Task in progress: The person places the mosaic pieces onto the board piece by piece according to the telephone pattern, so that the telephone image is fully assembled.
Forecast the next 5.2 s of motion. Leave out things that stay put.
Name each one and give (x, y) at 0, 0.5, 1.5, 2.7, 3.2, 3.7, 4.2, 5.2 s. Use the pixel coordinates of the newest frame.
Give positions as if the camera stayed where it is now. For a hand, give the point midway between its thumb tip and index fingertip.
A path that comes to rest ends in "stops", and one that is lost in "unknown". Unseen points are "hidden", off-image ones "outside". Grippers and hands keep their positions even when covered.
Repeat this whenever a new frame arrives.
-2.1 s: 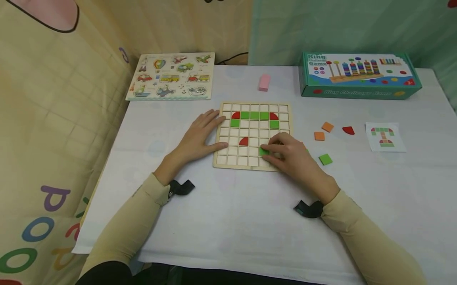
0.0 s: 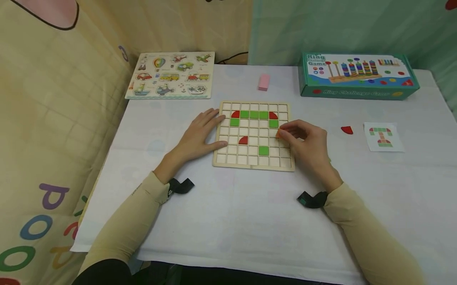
orange square tile: (279, 133) (257, 142) (253, 140) stops
orange square tile: (318, 136) (318, 136) (318, 136) (318, 134) (318, 135) (300, 129) (255, 127) (254, 132)
right hand: (280, 131) (256, 140) (253, 145) (313, 128) (313, 132) (299, 122) (254, 118) (250, 131)

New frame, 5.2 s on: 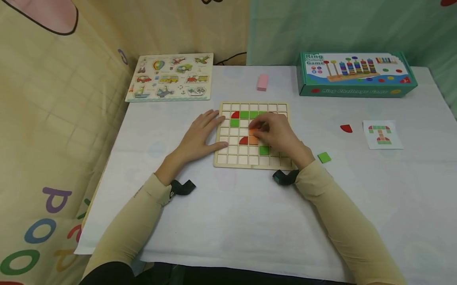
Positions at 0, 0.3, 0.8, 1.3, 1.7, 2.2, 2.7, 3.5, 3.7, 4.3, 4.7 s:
orange square tile: (299, 145) (299, 145) (299, 145) (297, 149) (299, 147) (299, 142) (273, 117) (253, 123) stops
right hand: (249, 131) (255, 130) (290, 133) (295, 146) (299, 147) (296, 142) (274, 113) (253, 120) (252, 123) (256, 142) (266, 145)

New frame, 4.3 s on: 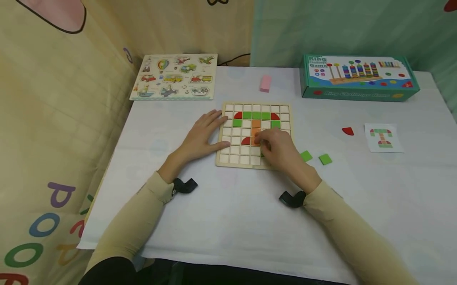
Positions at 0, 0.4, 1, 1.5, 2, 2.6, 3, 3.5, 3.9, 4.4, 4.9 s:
green square tile: (306, 156) (305, 155) (305, 155) (299, 158) (263, 149) (255, 150) stops
red quarter-circle tile: (348, 131) (348, 131) (348, 131) (348, 131) (348, 131) (348, 131) (348, 131) (348, 131) (348, 131) (344, 128) (326, 123)
right hand: (259, 142) (268, 145) (302, 156) (298, 154) (263, 144) (252, 151) (253, 151) (259, 148) (301, 122) (342, 126) (322, 121)

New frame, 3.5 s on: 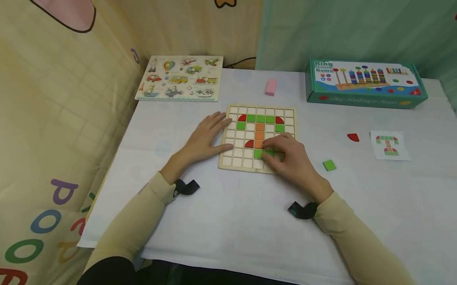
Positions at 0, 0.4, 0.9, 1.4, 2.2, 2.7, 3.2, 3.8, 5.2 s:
red quarter-circle tile: (353, 137) (353, 137) (350, 134) (331, 127) (277, 144) (268, 145) (269, 146) (269, 146) hidden
green square tile: (329, 165) (329, 165) (329, 165) (329, 165) (329, 165) (329, 165) (329, 165) (329, 165) (265, 148)
right hand: (262, 151) (306, 126) (348, 132) (328, 126) (281, 140) (272, 147) (296, 143) (331, 164) (265, 145)

